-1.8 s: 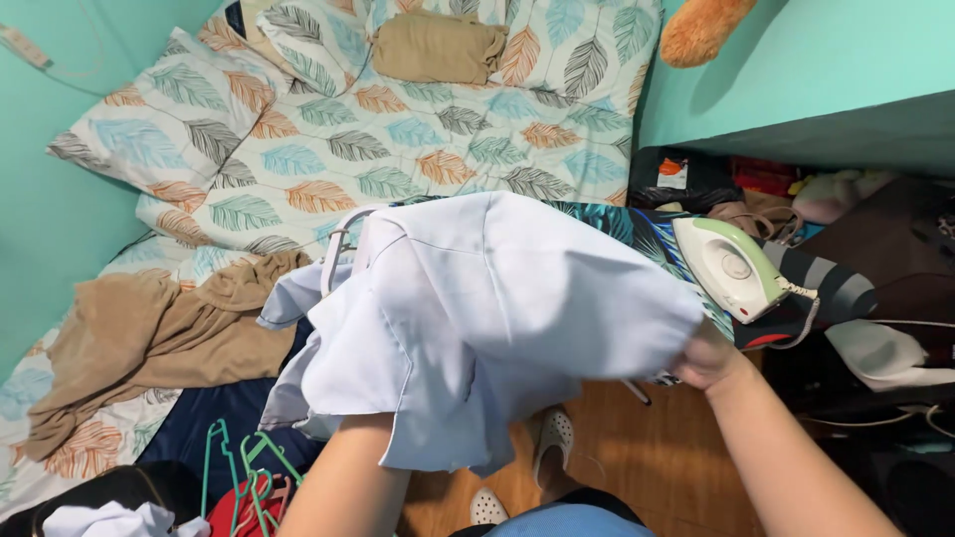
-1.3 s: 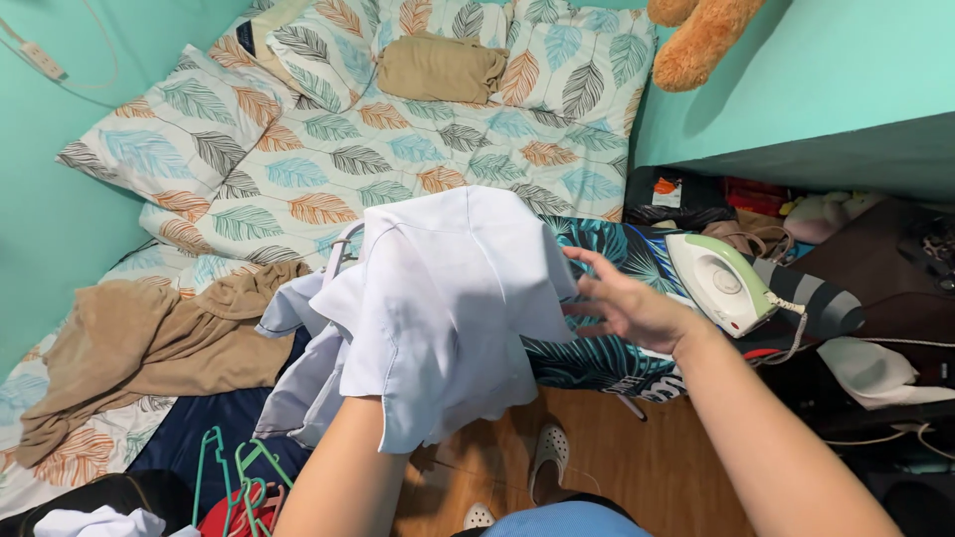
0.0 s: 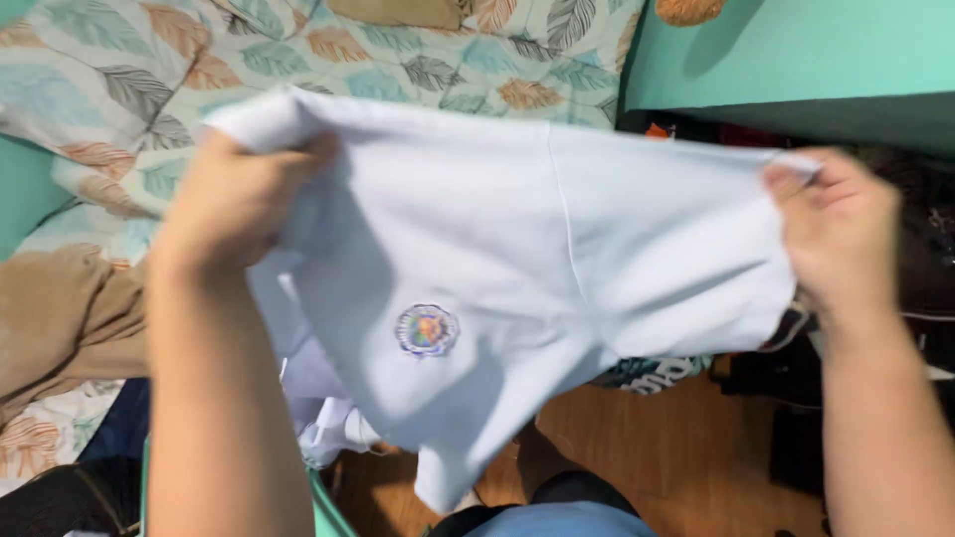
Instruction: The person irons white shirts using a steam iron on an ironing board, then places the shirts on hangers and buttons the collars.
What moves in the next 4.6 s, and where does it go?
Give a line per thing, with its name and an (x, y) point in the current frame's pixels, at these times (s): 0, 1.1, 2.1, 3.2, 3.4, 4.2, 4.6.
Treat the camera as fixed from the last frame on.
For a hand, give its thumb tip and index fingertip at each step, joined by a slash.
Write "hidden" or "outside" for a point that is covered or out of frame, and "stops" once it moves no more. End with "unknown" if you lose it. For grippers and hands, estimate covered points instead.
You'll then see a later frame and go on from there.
white shirt with round chest logo: (492, 283) (539, 267) (504, 276) (521, 252) (493, 315) (508, 297) (509, 307)
green and white steam iron: hidden (580, 329) (568, 266) (532, 288) (520, 239) (619, 288) (567, 213)
left hand: (331, 152)/(331, 139) (493, 211)/(482, 220) (481, 214)/(462, 218) (478, 203)/(471, 205) (470, 206)/(461, 208) (528, 218)/(520, 199) (508, 228)/(503, 217)
right hand: (769, 169)/(764, 175) (588, 352)/(608, 331) (562, 279)/(580, 275) (529, 311)/(555, 293) (520, 267)/(546, 265) (618, 304)/(643, 312) (555, 236)/(572, 233)

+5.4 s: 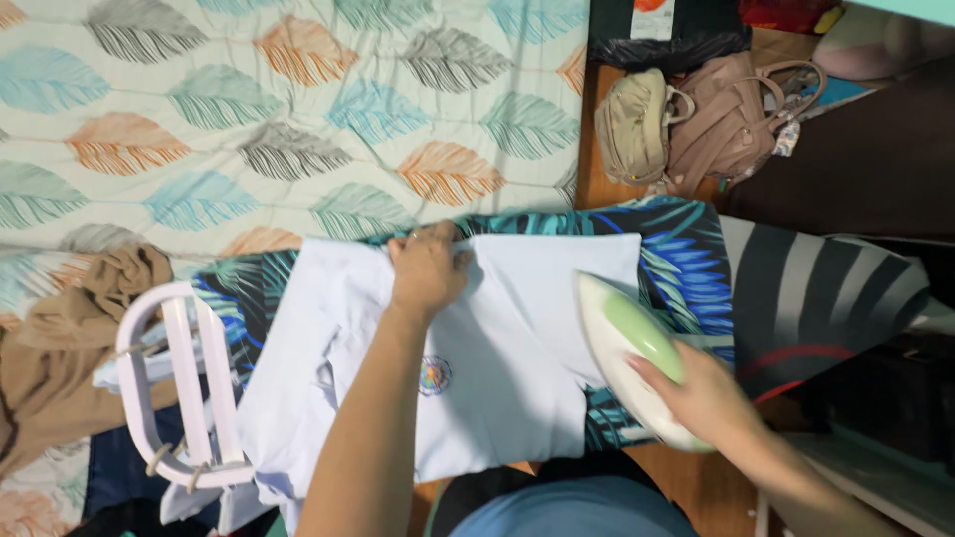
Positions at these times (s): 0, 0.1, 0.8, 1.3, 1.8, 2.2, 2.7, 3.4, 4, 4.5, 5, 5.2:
white shirt with round chest logo: (463, 343) (463, 341) (461, 336) (447, 341) (408, 378) (372, 297) outside (345, 266) (363, 308) (393, 305) (369, 294) (356, 298)
green and white steam iron: (637, 355) (638, 338) (632, 273) (698, 344) (645, 380) (645, 380) (645, 380) (594, 254) (373, 452) (284, 442) (250, 433) (333, 463)
left hand: (461, 251)/(452, 235) (465, 254)/(453, 237) (457, 249)/(445, 233) (447, 252)/(436, 238) (393, 343)/(390, 308) (138, 235)/(151, 212) unknown
right hand: (622, 355)/(639, 347) (626, 333)/(651, 335) (622, 255)/(637, 273) (680, 335)/(707, 325) (524, 326)/(514, 303) (613, 82)/(598, 79) outside (618, 248)/(642, 207) (424, 436)/(409, 386) (338, 444)/(333, 402) (323, 437)/(316, 394) (383, 474)/(369, 430)

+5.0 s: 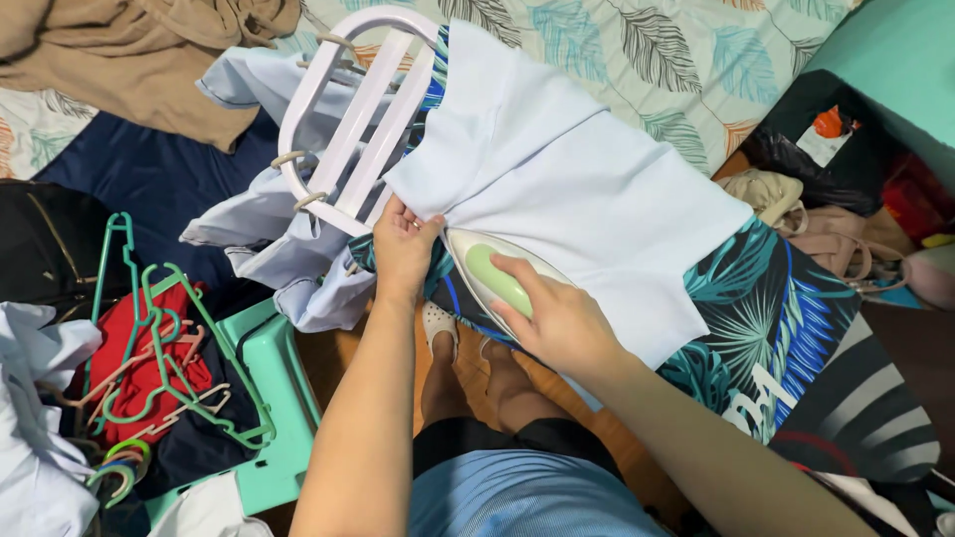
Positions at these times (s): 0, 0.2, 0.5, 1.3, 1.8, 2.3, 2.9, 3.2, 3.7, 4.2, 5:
white shirt with round chest logo: (560, 194) (551, 192) (554, 180) (519, 170) (517, 175) (502, 192) (541, 198) (442, 272) outside outside outside
green and white steam iron: (504, 283) (566, 341) (524, 292) (611, 273) (551, 334) (779, 282) (762, 312) (762, 312) hidden hidden hidden
left hand: (444, 223)/(431, 188) (437, 215)/(422, 178) (441, 211)/(421, 176) (428, 211)/(428, 205) (431, 209)/(431, 205) (384, 157)/(392, 170) (443, 168)/(423, 167) (303, 397)/(219, 337) outside outside outside
right hand: (507, 317)/(507, 273) (561, 370)/(558, 325) (528, 325)/(530, 282) (601, 297)/(600, 253) (532, 380)/(511, 337) (718, 286)/(728, 241) (525, 278)/(544, 197) (371, 300)/(302, 268) unknown

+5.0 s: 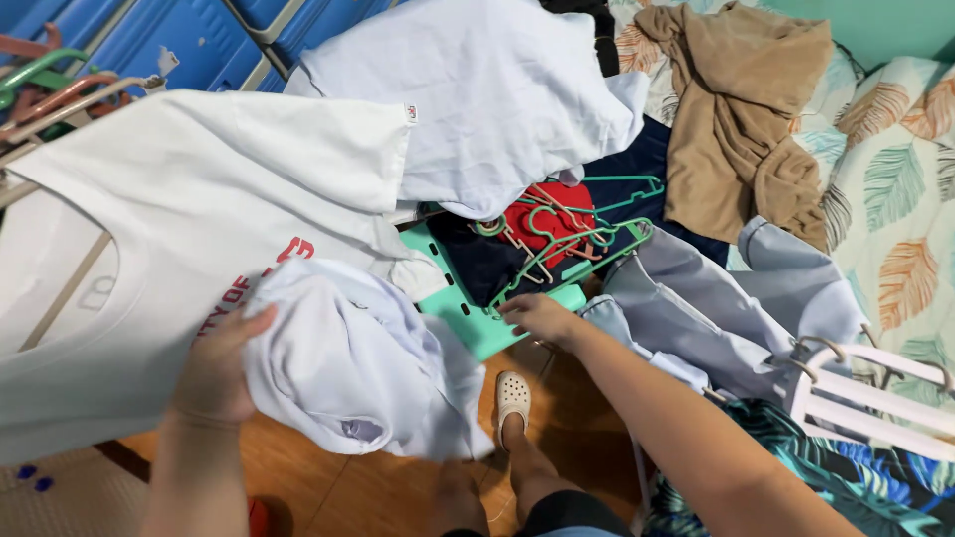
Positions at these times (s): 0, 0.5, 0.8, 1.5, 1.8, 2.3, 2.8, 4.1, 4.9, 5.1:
white shirt with round chest logo: (358, 358) (371, 357) (381, 418) (326, 476) (311, 471) (339, 449) (332, 446) (297, 496) outside outside
beige plastic hanger: hidden (527, 271) hidden hidden hidden hidden (428, 346) (387, 450) (298, 508) outside
left hand: (275, 313)/(307, 288) (366, 367)/(370, 340) (372, 467)/(384, 424) (287, 499)/(288, 489) (274, 485)/(282, 462) (321, 446)/(330, 436) (308, 422)/(322, 426) (256, 476)/(261, 459) outside outside
right hand: (507, 316)/(501, 309) (502, 293)/(498, 270) (410, 383)/(364, 351) (406, 413)/(394, 394) (400, 365)/(399, 351) (359, 359)/(356, 349) (418, 349)/(433, 336) (413, 443)/(404, 422) (321, 498)/(302, 488) (392, 435)/(328, 425)

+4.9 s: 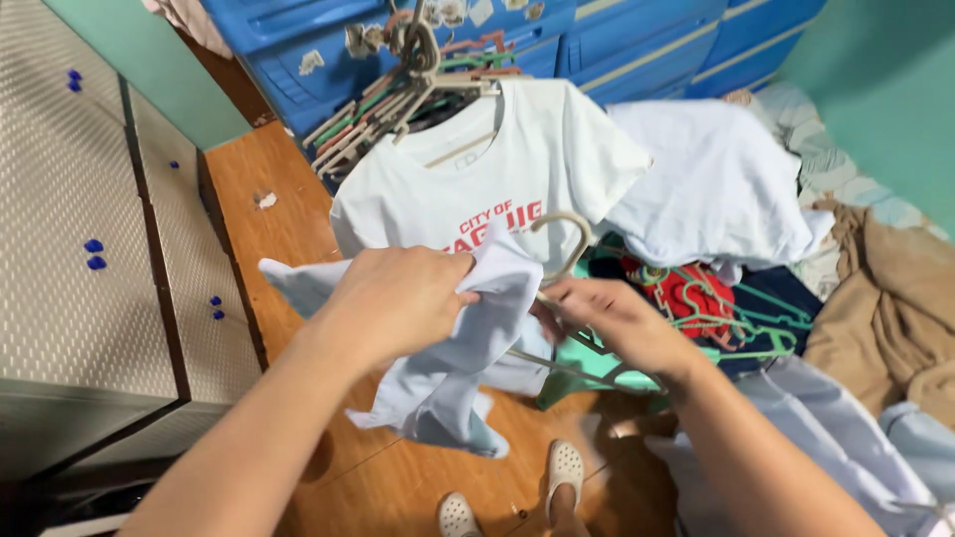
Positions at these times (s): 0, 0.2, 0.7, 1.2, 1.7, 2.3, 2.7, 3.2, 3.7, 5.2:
white shirt with round chest logo: (448, 351) (533, 332) (599, 325) (562, 280) (563, 236) (548, 228) (547, 208) (518, 207) (502, 207) (485, 178)
beige plastic hanger: (537, 306) (610, 327) (540, 270) (529, 233) (520, 177) (478, 150) (529, 133) (544, 105) (463, 107) (463, 107)
left hand: (469, 304)/(450, 283) (525, 296)/(511, 268) (468, 248)/(421, 262) (473, 246)/(415, 261) (472, 197)/(436, 215) (435, 173)/(411, 197) (490, 157)/(459, 187) (419, 123)/(419, 142) (474, 226)/(458, 211) (489, 262)/(497, 264)
right hand: (560, 305)/(536, 301) (581, 321)/(543, 288) (671, 251)/(652, 242) (673, 137)/(656, 150) (696, 59)/(685, 81) (658, 101)/(679, 41) (692, 36)/(670, 40) (625, 118)/(605, 87) (530, 111)/(520, 81) (508, 254)/(506, 257)

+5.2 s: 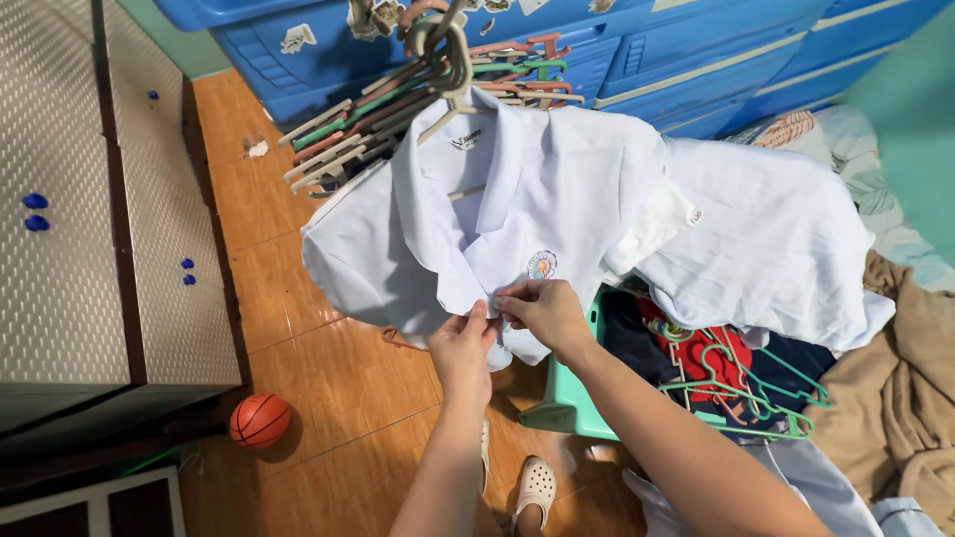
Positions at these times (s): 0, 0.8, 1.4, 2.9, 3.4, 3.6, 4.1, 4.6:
white shirt with round chest logo: (485, 224) (500, 232) (495, 223) (656, 187) stops
plain white collared shirt: (768, 239) (768, 239) (768, 239) (808, 243) outside outside outside (927, 190)
left hand: (479, 304)/(488, 306) (490, 310)/(494, 306) (507, 301)/(506, 303) (678, 269)/(689, 251) outside outside outside (881, 33)/(833, 46)
right hand: (502, 301)/(500, 301) (508, 306)/(502, 306) (521, 312)/(517, 290) (772, 327)/(754, 330) outside outside outside outside

